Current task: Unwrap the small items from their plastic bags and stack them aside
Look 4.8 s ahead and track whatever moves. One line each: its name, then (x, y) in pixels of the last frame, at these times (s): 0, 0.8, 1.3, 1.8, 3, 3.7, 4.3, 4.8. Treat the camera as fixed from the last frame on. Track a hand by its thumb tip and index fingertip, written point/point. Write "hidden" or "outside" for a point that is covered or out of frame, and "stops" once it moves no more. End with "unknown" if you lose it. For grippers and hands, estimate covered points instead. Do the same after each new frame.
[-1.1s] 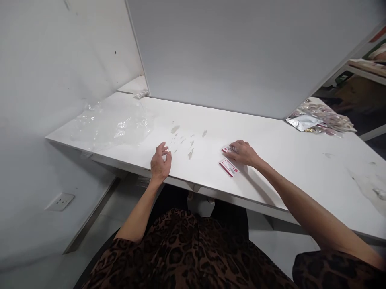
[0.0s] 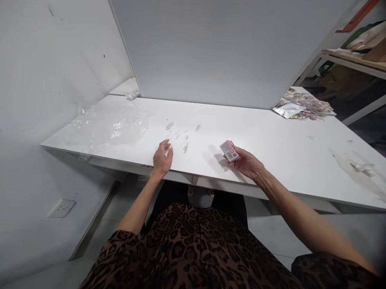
red and white packet: (229, 150) (253, 153) (305, 132) hidden hidden hidden hidden hidden
red and white packet: (231, 153) (252, 155) (305, 134) hidden hidden hidden hidden hidden
clear plastic bag: (133, 95) (133, 95) (133, 95) (133, 95) (132, 99) (131, 101) (198, 116) (205, 126)
left hand: (172, 149)/(169, 141) (191, 153)/(190, 146) (189, 152)/(187, 146) (187, 153)/(187, 146) (141, 105)/(138, 98) (140, 101)/(133, 96) (183, 111)/(187, 109) (200, 115)/(206, 117)
right hand: (232, 146)/(229, 151) (250, 155)/(257, 159) (297, 131)/(302, 133) unknown

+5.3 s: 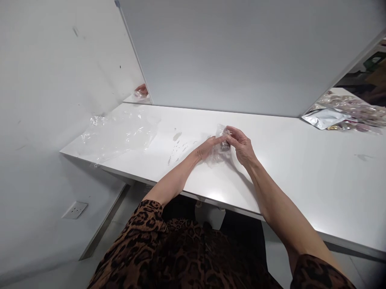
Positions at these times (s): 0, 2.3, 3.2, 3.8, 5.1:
clear plastic bag: (221, 143) (217, 150) (225, 161) (224, 159) (258, 143)
left hand: (226, 134)/(229, 138) (205, 129)/(201, 127) (218, 152)/(222, 131) (215, 142)/(220, 130) (228, 145)/(227, 141)
right hand: (227, 137)/(228, 128) (223, 149)/(217, 150) (241, 134)/(242, 136) (240, 131)/(236, 135) (265, 130)/(264, 131)

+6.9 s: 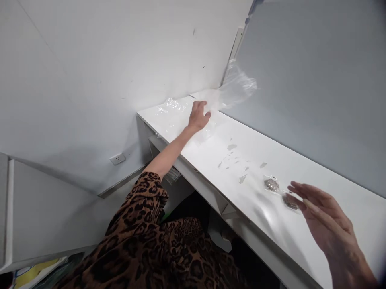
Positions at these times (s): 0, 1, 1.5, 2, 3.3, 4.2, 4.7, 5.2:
large clear plastic bag: (178, 118) (199, 143) (212, 158) hidden (248, 186) (247, 165) (227, 113) (215, 84)
clear plastic bag: (232, 88) (205, 146) (215, 158) hidden (254, 181) (251, 162) (229, 111) (216, 83)
left hand: (213, 114)/(207, 103) (194, 135)/(195, 136) unknown
right hand: (309, 203)/(307, 187) (253, 202)/(255, 188) (218, 169)/(211, 154) unknown

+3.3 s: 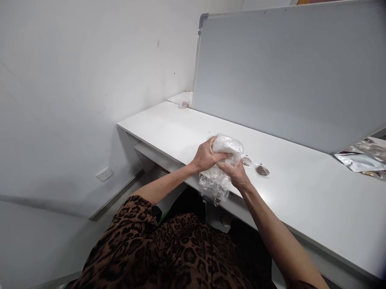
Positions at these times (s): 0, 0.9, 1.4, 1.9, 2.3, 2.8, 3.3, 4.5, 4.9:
large clear plastic bag: (221, 163) (218, 147) (196, 109) (184, 87) (184, 87) hidden hidden hidden hidden
clear plastic bag: (223, 157) (220, 144) (198, 108) (185, 86) (185, 86) hidden hidden hidden hidden
light brown wrapped item: (246, 161) (246, 161) (246, 161) (246, 161) (246, 161) (246, 156) (259, 160) (370, 195) hidden
dark brown wrapped item: (262, 170) (262, 170) (262, 170) (262, 170) (262, 170) (261, 167) (267, 164) outside hidden
left hand: (233, 155)/(225, 143) (213, 156)/(209, 149) unknown
right hand: (219, 163)/(220, 142) (219, 154)/(226, 142) (237, 184)/(246, 171) (233, 184)/(233, 172) (243, 181)/(243, 173) (258, 167)/(260, 162) (272, 162)/(277, 158) (378, 200)/outside unknown

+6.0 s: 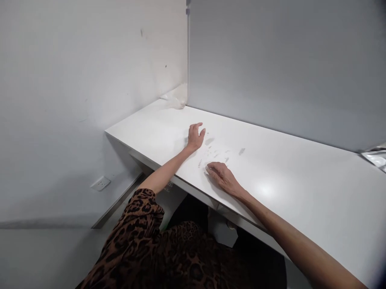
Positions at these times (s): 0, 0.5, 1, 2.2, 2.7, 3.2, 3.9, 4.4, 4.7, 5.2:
clear plastic bag: (176, 101) (176, 101) (183, 108) (247, 159) (249, 159) (246, 152) (248, 143) (256, 142) (256, 154) (248, 157)
pinkish wrapped item: hidden hidden hidden hidden hidden hidden (249, 158) (264, 173) (266, 170) (268, 166)
left hand: (204, 129)/(204, 124) (187, 111)/(182, 107) (190, 113)/(186, 112) (255, 136)/(250, 130) (256, 149)/(249, 152) (247, 134)/(246, 139) (241, 124)/(251, 131) (241, 122)/(252, 129) (237, 120)/(248, 125) (228, 118)/(242, 117)
right hand: (209, 170)/(206, 169) (207, 170)/(200, 167) (208, 167)/(203, 166) (292, 152)/(293, 158) (311, 149)/(313, 150) (266, 154)/(275, 151) (272, 150)/(271, 149) (268, 162)/(274, 152) (282, 154)/(279, 148) (260, 164)/(261, 151)

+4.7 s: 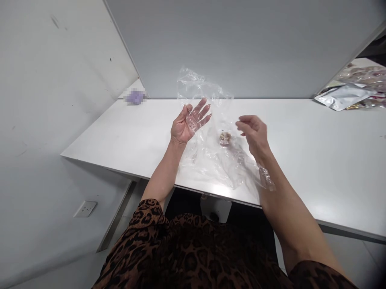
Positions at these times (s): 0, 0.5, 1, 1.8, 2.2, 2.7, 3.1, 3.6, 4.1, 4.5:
clear plastic bag: (214, 132) (208, 138) (214, 134) (203, 151) (185, 154) (142, 145) (133, 148) stops
pinkish wrapped item: (233, 144) (234, 140) (234, 135) (226, 136) (227, 137) (227, 137) (227, 137) (227, 135) (224, 128) (220, 123)
golden wrapped item: (225, 139) (230, 134) (237, 134) (249, 133) (249, 135) (244, 134) (249, 131) (246, 122) (241, 123) (235, 123)
left hand: (186, 103)/(199, 105) (178, 104)/(189, 99) (178, 105)/(186, 100) (178, 124)/(178, 124) (169, 146)/(174, 142) (132, 150)/(128, 142) (170, 137)/(162, 117) (234, 139)/(222, 133) (240, 126)/(226, 127) (232, 121)/(230, 121)
right hand: (238, 124)/(237, 118) (224, 140)/(224, 127) (237, 130)/(238, 126) (220, 141)/(221, 137) (223, 141)/(223, 139) (239, 132)/(242, 128) (239, 133)/(248, 128) (248, 119)/(254, 122) (248, 120)/(251, 118) (245, 125)/(251, 121)

